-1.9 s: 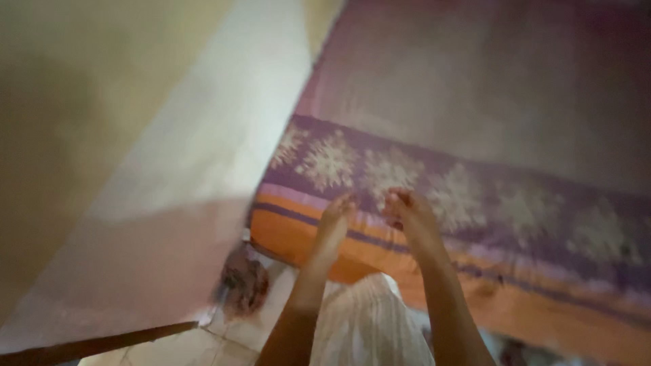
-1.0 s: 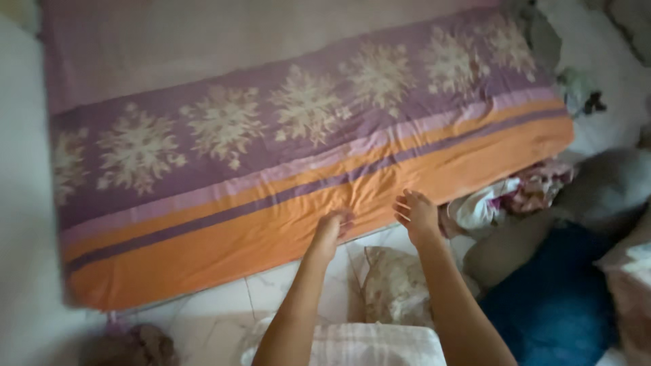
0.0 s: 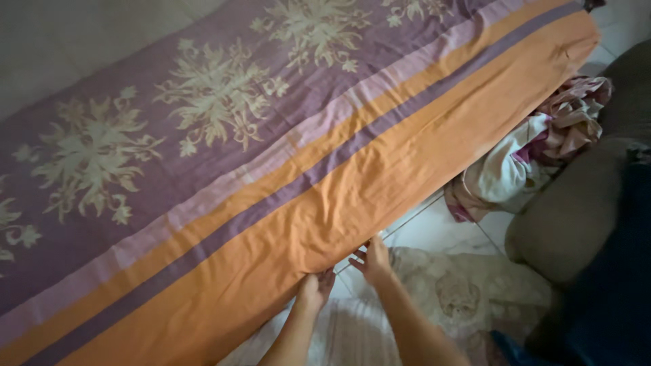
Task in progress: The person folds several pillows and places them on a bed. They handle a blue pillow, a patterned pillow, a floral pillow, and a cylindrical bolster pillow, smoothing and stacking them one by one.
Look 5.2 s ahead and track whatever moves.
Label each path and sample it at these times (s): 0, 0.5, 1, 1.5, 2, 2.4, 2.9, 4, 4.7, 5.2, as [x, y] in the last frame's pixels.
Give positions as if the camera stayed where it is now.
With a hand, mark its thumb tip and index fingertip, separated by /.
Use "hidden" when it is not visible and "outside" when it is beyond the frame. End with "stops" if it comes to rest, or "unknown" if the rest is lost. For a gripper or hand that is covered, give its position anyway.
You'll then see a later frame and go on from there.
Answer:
left hand: [318, 260]/[323, 255] [322, 259]/[329, 254] [322, 272]/[319, 270] [168, 276]/[182, 266] outside outside outside [211, 284]/[207, 244] outside outside
right hand: [372, 229]/[359, 233] [372, 222]/[374, 224] [364, 239]/[374, 239] [192, 214]/[213, 199] outside outside outside [231, 277]/[246, 231] outside outside

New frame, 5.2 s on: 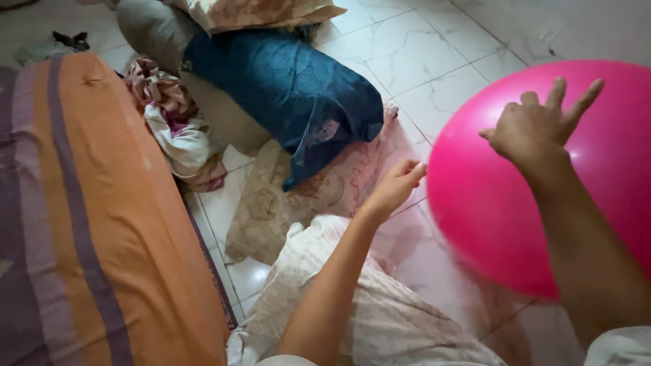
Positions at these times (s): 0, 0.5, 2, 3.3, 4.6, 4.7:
blue pillow: [290, 94] [290, 94] [310, 140] [34, 230] outside outside
pink exercise ball: [554, 178] [564, 152] [564, 152] hidden hidden hidden
left hand: [423, 167]/[426, 170] [335, 157]/[333, 158] [280, 146]/[277, 155] [162, 257]/[139, 282] outside outside/[126, 362]
right hand: [475, 135]/[512, 123] [369, 167]/[380, 151] [336, 108]/[350, 126] outside/[10, 106] outside outside

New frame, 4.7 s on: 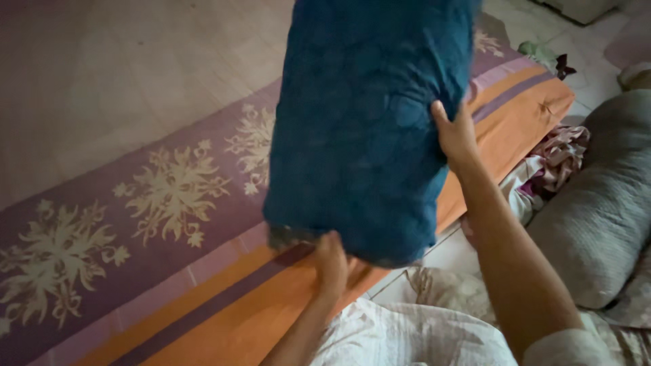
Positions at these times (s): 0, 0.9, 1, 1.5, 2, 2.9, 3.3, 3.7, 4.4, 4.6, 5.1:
blue pillow: [366, 122] [358, 148] [359, 147] [362, 147] [366, 147] [353, 158] [346, 163] [346, 164] [346, 164] [354, 161] [350, 156]
left hand: [329, 233]/[337, 237] [312, 198]/[310, 194] [316, 199]/[311, 195] [287, 206]/[286, 200] [297, 223]/[298, 224] [369, 275]/[363, 272] [434, 250]/[444, 233] [413, 238]/[429, 218] [419, 251]/[406, 238] [319, 220]/[346, 221] [290, 232]/[299, 224]
right hand: [430, 111]/[443, 102] [334, 225]/[323, 241] [334, 219]/[314, 239] [339, 216]/[317, 220] [355, 193]/[352, 189] [416, 240]/[417, 243] [443, 211]/[441, 195] [445, 188]/[437, 188] [419, 240]/[432, 217] [410, 232]/[416, 208] [417, 235]/[418, 228]

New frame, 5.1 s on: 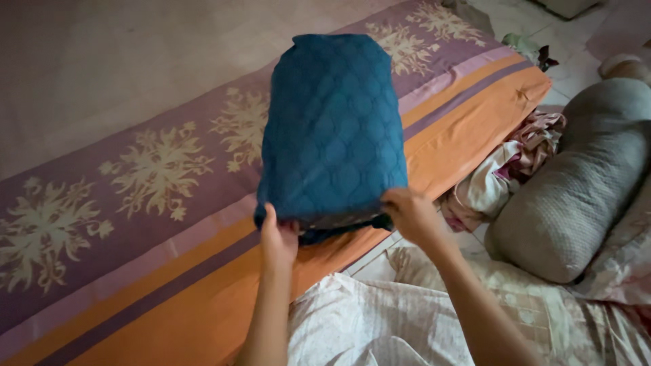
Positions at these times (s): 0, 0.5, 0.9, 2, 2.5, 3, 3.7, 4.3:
blue pillow: [332, 137] [344, 149] stops
left hand: [267, 207]/[277, 200] [278, 191]/[271, 192] [343, 43]/[324, 9] outside [348, 69]/[342, 57] [312, 93]/[297, 83] [301, 79]/[277, 57] [314, 157]/[294, 140]
right hand: [386, 208]/[387, 201] [383, 184]/[391, 179] [360, 38]/[390, 6] outside [353, 66]/[362, 55] [386, 96]/[392, 84] [394, 68]/[425, 40] [374, 147]/[398, 136]

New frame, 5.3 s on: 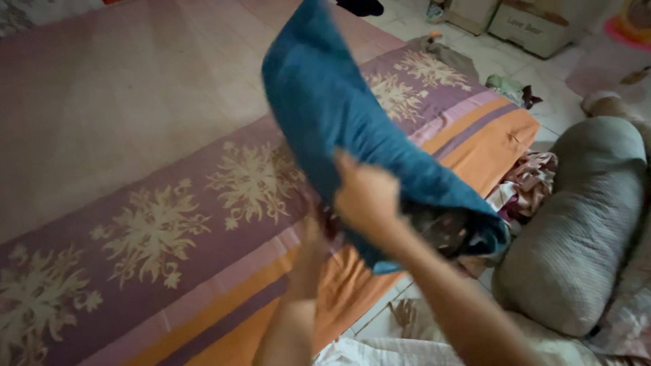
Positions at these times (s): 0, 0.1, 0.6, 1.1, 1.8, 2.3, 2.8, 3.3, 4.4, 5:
blue pillow: [366, 153] [363, 178] [341, 206] [343, 225] [350, 221] [346, 218] stops
left hand: [304, 197]/[329, 191] [283, 207]/[311, 200] [320, 261]/[302, 237] [351, 304]/[354, 298] [332, 352]/[335, 340] outside [320, 284]/[318, 268] [362, 199]/[346, 172] [335, 118]/[321, 98] [274, 171]/[270, 172]
right hand: [346, 190]/[340, 158] [325, 238]/[314, 205] [347, 277]/[344, 263] [409, 308]/[407, 293] [456, 313]/[452, 289] [482, 317]/[472, 313] [467, 257]/[471, 255] [357, 202]/[371, 170] [339, 110]/[343, 83] [391, 154]/[392, 153]

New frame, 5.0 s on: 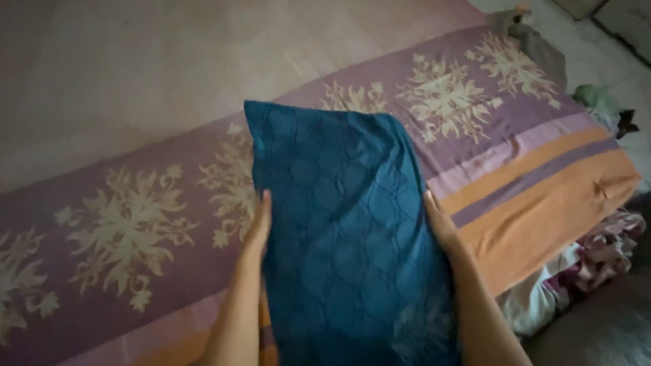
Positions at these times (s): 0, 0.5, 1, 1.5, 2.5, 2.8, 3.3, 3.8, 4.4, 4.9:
blue pillow: [348, 244] [349, 262] [323, 269] [319, 257] stops
left hand: [269, 189]/[268, 182] [286, 313]/[303, 305] [238, 310]/[227, 281] outside outside outside outside outside outside outside/[191, 356]
right hand: [428, 194]/[428, 186] [447, 281]/[429, 273] [401, 335]/[415, 305] outside outside outside outside outside unknown

